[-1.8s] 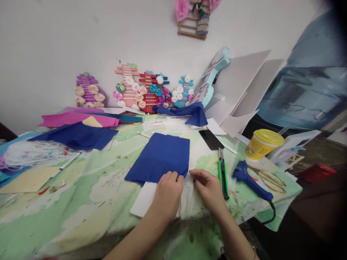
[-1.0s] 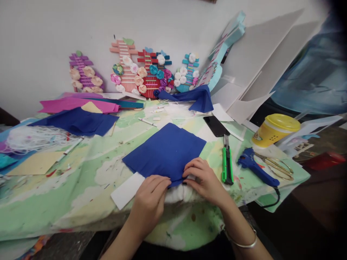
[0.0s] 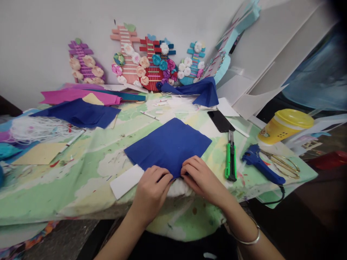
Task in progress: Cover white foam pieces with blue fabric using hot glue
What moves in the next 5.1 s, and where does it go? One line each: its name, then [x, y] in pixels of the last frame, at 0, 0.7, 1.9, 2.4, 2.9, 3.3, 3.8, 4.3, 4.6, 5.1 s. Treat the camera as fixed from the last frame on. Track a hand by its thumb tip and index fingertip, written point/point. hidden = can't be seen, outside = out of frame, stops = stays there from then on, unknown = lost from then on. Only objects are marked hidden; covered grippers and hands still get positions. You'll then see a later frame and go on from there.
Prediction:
blue hot glue gun: [260, 163] [256, 160] [168, 194] [164, 192] [165, 193] [166, 193] [173, 195] [185, 198] [192, 200] [202, 201]
left hand: [172, 178]/[175, 179] [163, 194]/[172, 188] [152, 219]/[165, 201] [152, 220]/[164, 203] [153, 219]/[163, 202] [152, 220]/[164, 202] [152, 220]/[163, 200] [154, 215]/[163, 199] stops
right hand: [184, 175]/[182, 178] [259, 170]/[260, 161] [166, 198]/[175, 203] [163, 197]/[172, 203] [163, 197]/[173, 204] [165, 198]/[173, 205] [172, 200]/[176, 203] [182, 203]/[192, 210] [188, 205]/[198, 214] [201, 205]/[211, 216]

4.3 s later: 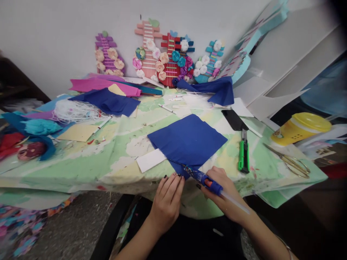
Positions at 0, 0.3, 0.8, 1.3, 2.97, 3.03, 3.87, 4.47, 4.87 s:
blue fabric piece: [188, 142] [187, 142] [188, 142] [189, 142] [191, 138] stops
blue hot glue gun: [205, 180] [212, 182] [220, 183] [226, 183] [274, 163] [274, 164] [273, 165] [276, 165] [279, 167]
left hand: [175, 193]/[184, 180] [175, 193]/[184, 180] [175, 192]/[185, 180] [181, 187]/[186, 177] [193, 164]/[191, 156] [196, 168]/[193, 158] [198, 160]/[196, 165] [195, 155]/[198, 156] [167, 149]/[172, 146]
right hand: [202, 184]/[210, 191] [208, 186]/[216, 194] [218, 187]/[228, 196] [225, 187]/[233, 195] [277, 172]/[278, 165] [276, 172]/[276, 165] [275, 172]/[275, 163] [282, 173]/[283, 166] [198, 172]/[195, 155]

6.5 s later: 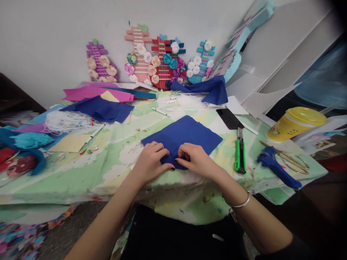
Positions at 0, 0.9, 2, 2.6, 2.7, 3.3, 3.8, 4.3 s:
blue fabric piece: [182, 139] [183, 139] [182, 130] [189, 143] [188, 143] [186, 138] stops
white foam piece: [138, 168] [138, 168] [147, 156] [168, 166] [172, 171] [183, 191] [185, 183] [185, 183]
left hand: [175, 166]/[169, 157] [180, 168]/[170, 157] [152, 157]/[144, 159] [170, 173]/[179, 162] [180, 179]/[185, 167] [196, 170]/[198, 156] [202, 149]/[204, 151] [209, 146]/[211, 149]
right hand: [178, 159]/[181, 160] [181, 163]/[185, 163] [211, 168]/[206, 168] [243, 178]/[238, 173] [243, 180]/[239, 175] [214, 168]/[208, 161] [239, 164]/[237, 156] [272, 170]/[278, 164]

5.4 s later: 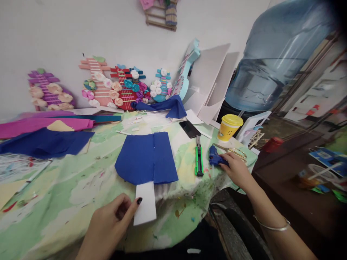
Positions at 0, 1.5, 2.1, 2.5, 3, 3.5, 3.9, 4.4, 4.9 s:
white foam piece: [145, 202] hidden hidden hidden [158, 216] [154, 217] [142, 217] [147, 218] [146, 219]
gold-handled scissors: [234, 152] hidden [193, 216] [185, 212] [185, 202] [187, 202] [186, 205] [183, 207] [184, 206]
left hand: [142, 203]/[130, 218] [165, 182]/[167, 183] [169, 184]/[168, 182] [167, 184]/[166, 181] [171, 180]/[172, 182] [171, 180]/[170, 182] [166, 183]/[166, 182] [170, 182]/[170, 185] [169, 184]/[168, 187]

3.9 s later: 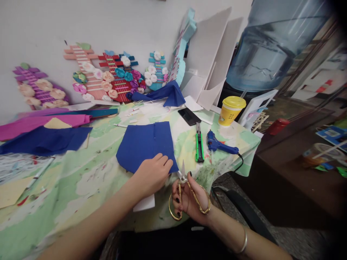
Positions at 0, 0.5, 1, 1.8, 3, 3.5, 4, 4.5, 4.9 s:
gold-handled scissors: [186, 190] [183, 192] [183, 192] [183, 193] [187, 199] [183, 197] [181, 194] [180, 193] [178, 192]
left hand: [166, 170]/[167, 170] [170, 170]/[170, 173] [169, 171]/[169, 174] [171, 171]/[168, 178] [170, 168]/[166, 172] [170, 170]/[166, 172] [168, 174]/[161, 179] [169, 172]/[167, 175] [166, 172]/[163, 177]
right hand: [189, 171]/[176, 192] [188, 174]/[173, 192] [189, 175]/[175, 192] [191, 173]/[177, 193] [191, 178]/[180, 200] [186, 175]/[173, 189] [181, 173]/[170, 187] [183, 173]/[173, 182] [182, 172]/[171, 182]

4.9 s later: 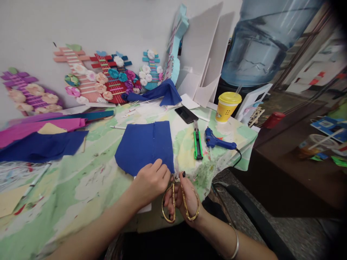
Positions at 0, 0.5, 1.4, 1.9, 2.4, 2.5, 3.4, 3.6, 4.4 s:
white foam piece: [146, 208] [139, 211] [134, 212] [134, 212] [134, 213] [134, 213] hidden hidden hidden
gold-handled scissors: [178, 191] [173, 197] [166, 198] [168, 198] [167, 198] [168, 198] [168, 195] [168, 193] [169, 192]
left hand: [166, 171]/[163, 177] [165, 178]/[161, 182] [159, 180]/[157, 182] [160, 181]/[157, 183] [163, 182]/[162, 180] [163, 182]/[161, 181] [159, 184]/[161, 180] [159, 186]/[161, 182] [159, 187]/[162, 183]
right hand: [181, 170]/[171, 181] [179, 177]/[166, 186] [172, 177]/[163, 183] [174, 174]/[161, 191] [174, 177]/[159, 196] [175, 176]/[159, 197] [177, 172]/[161, 194] [175, 170]/[163, 183] [177, 170]/[164, 184]

